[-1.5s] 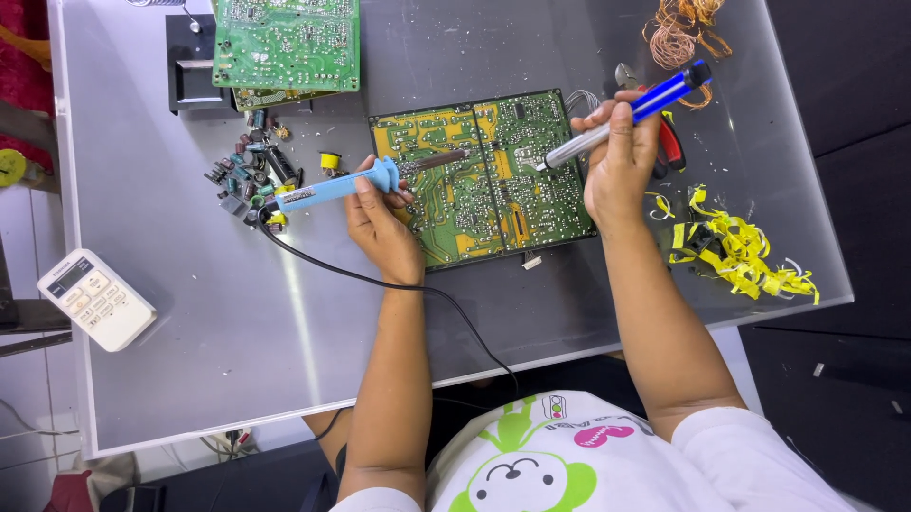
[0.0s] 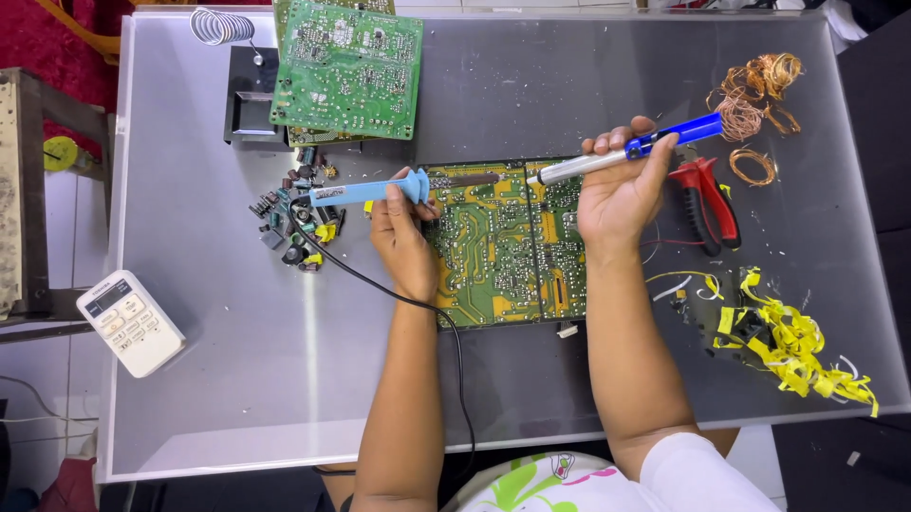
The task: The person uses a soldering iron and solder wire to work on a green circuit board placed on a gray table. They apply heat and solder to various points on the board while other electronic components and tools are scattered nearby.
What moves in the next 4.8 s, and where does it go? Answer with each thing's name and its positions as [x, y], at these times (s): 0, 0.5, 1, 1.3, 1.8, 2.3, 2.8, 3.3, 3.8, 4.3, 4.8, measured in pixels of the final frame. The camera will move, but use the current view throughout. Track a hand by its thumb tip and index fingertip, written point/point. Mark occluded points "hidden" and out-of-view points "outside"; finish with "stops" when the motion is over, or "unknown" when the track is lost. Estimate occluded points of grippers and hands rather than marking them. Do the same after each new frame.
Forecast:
blue and silver desoldering pump: [626, 151] [613, 150] [606, 153] [622, 156] [671, 153] [642, 159] [602, 160] [589, 157] [622, 153] [647, 151] [636, 152]
right hand: [675, 139]/[639, 122] [651, 145]/[614, 124] [602, 147]/[596, 129] [679, 146]/[632, 134] [804, 154]/[683, 153] [677, 142]/[646, 153] [622, 145]/[602, 154] [578, 148]/[574, 137] [628, 142]/[627, 126] [748, 148]/[647, 153] [665, 140]/[644, 133]

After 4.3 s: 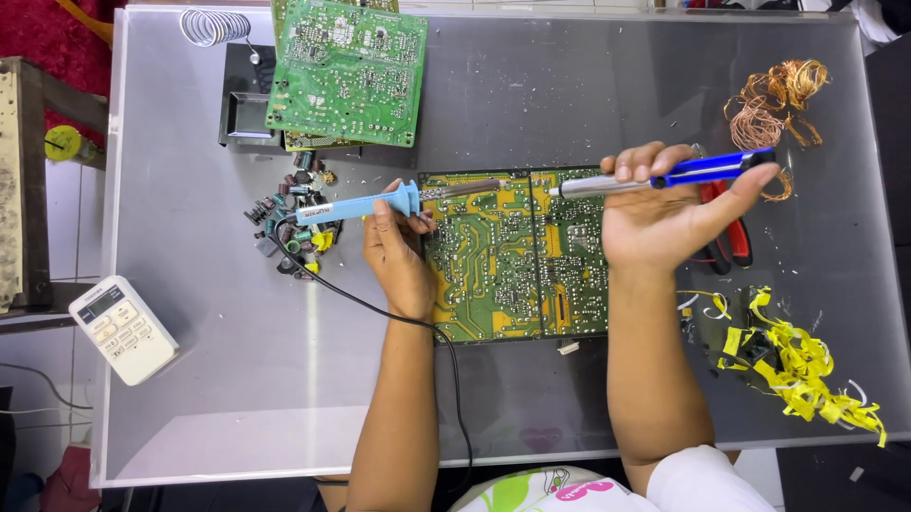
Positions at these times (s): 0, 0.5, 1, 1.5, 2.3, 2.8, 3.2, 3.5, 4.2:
blue and silver desoldering pump: [659, 178] [647, 172] [610, 172] [596, 172] [622, 174] [615, 173] [598, 176] [577, 184] [615, 175]
left hand: [378, 206]/[399, 184] [375, 206]/[395, 183] [377, 207]/[396, 184] [377, 206]/[396, 184] [376, 206]/[395, 183] [377, 207]/[397, 183] [378, 205]/[397, 183] [377, 206]/[396, 184] [365, 217]/[376, 192]
right hand: [769, 182]/[659, 180] [678, 161]/[657, 153] [643, 163]/[612, 156] [580, 163]/[580, 144] [710, 156]/[626, 168] [646, 154]/[618, 154] [627, 160]/[596, 158] [555, 180]/[562, 161] [703, 181]/[621, 165]

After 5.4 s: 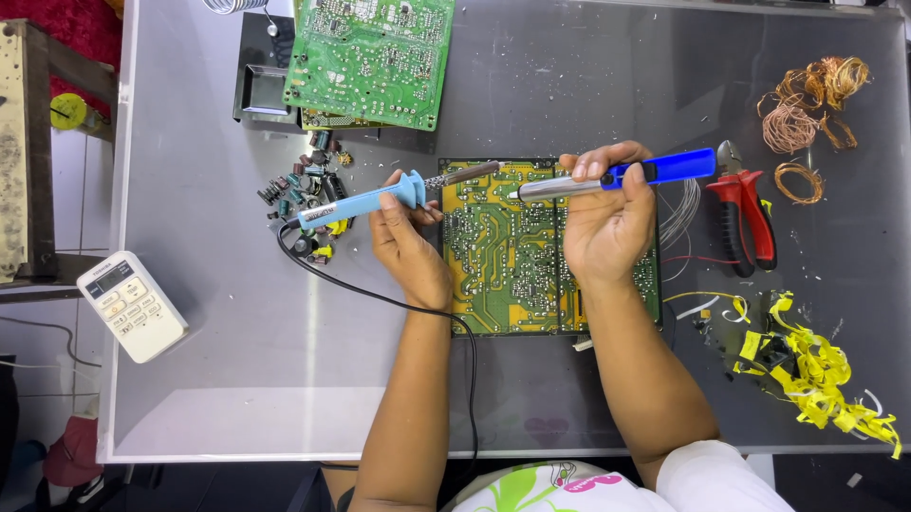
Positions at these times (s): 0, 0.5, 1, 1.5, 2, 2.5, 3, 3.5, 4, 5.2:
blue and silver desoldering pump: [612, 178] [600, 181] [613, 172] [684, 168] [660, 167] [603, 172] [600, 172] [594, 170] [655, 168] [599, 177]
right hand: [640, 166]/[620, 154] [586, 172]/[589, 157] [614, 156]/[616, 146] [799, 156]/[713, 162] [685, 150]/[693, 124] [631, 156]/[629, 148] [633, 156]/[624, 147] [574, 157]/[598, 135] [757, 156]/[684, 141] [624, 156]/[620, 141]

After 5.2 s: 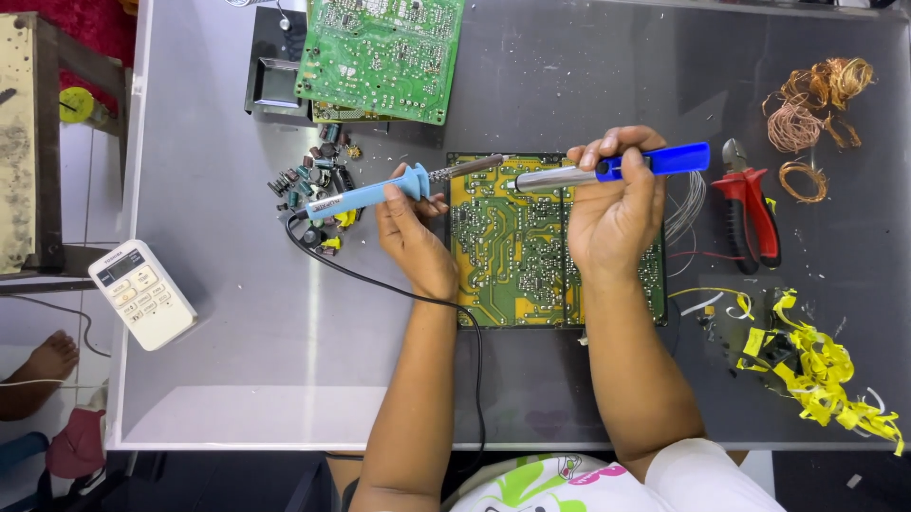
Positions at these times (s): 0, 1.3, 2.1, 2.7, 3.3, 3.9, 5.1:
blue and silver desoldering pump: [608, 169] [588, 168] [597, 162] [726, 158] [694, 164] [608, 161] [571, 168]
right hand: [633, 148]/[629, 133] [568, 157]/[573, 142] [581, 156]/[586, 143] [817, 170]/[745, 135] [743, 149]/[707, 144] [580, 164]/[612, 145] [543, 168]/[556, 158]

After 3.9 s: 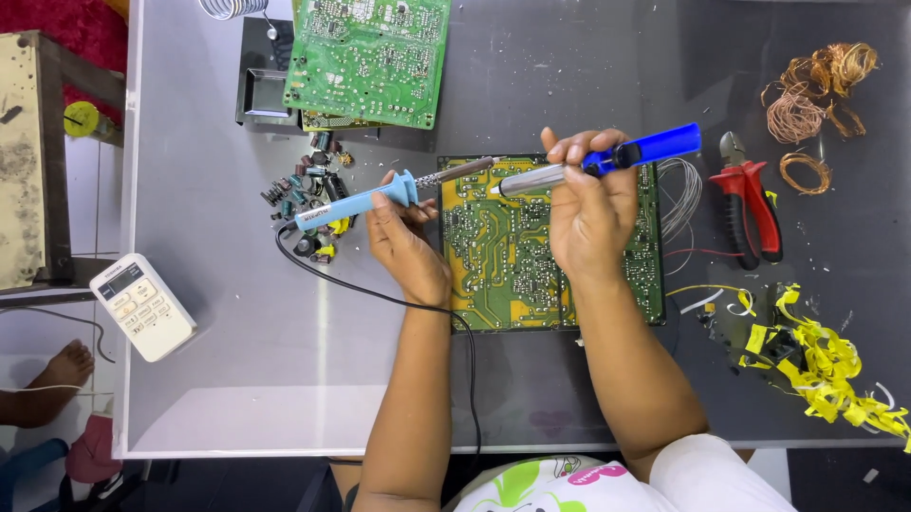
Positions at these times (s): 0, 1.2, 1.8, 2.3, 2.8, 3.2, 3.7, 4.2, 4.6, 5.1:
blue and silver desoldering pump: [595, 164] [558, 172] [624, 165] [731, 154] [666, 167] [582, 176] [550, 180] [540, 189] [566, 168] [703, 211]
right hand: [567, 167]/[598, 147] [530, 172]/[543, 161] [669, 148]/[621, 135] [750, 139]/[760, 103] [787, 173]/[658, 167] [601, 167]/[578, 157] [573, 176]/[545, 160] [523, 191]/[524, 170] [558, 158]/[557, 141] [827, 200]/[720, 204]

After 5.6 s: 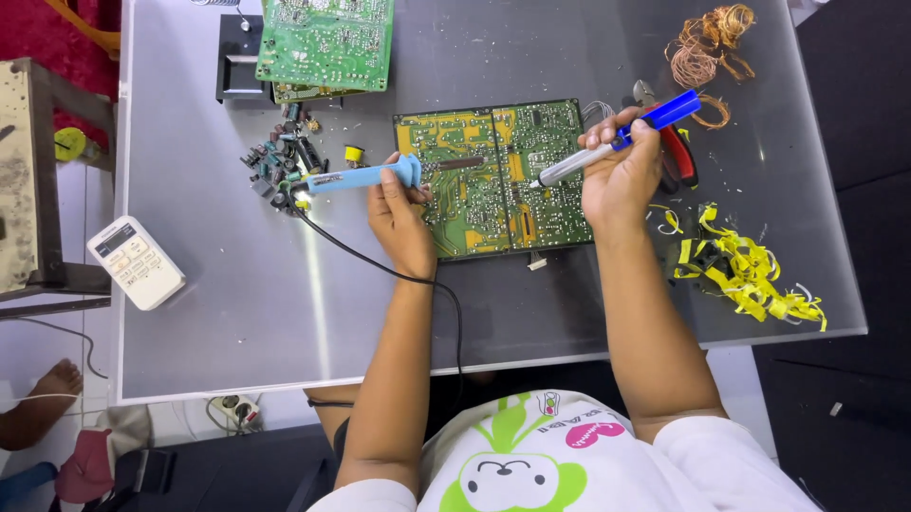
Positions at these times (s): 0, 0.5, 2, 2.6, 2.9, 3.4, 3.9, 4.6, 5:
light blue soldering iron: [391, 174] [408, 186] [412, 184] [415, 184] [417, 184] [423, 185] stops
blue and silver desoldering pump: [616, 141] [575, 124] [638, 157] [614, 132] [595, 126] [563, 115] [591, 119] [610, 145] [593, 128]
left hand: [385, 173]/[397, 156] [405, 189]/[413, 169] [408, 186]/[416, 169] [413, 187]/[421, 170] [415, 189]/[424, 169] [424, 189]/[430, 170] stops
right hand: [636, 120]/[622, 118] [592, 107]/[571, 110] [724, 140]/[651, 144] [639, 110]/[626, 108] [611, 106]/[595, 110] [539, 114]/[544, 102] [582, 104]/[587, 93] [694, 123]/[615, 138] [603, 109]/[591, 113]

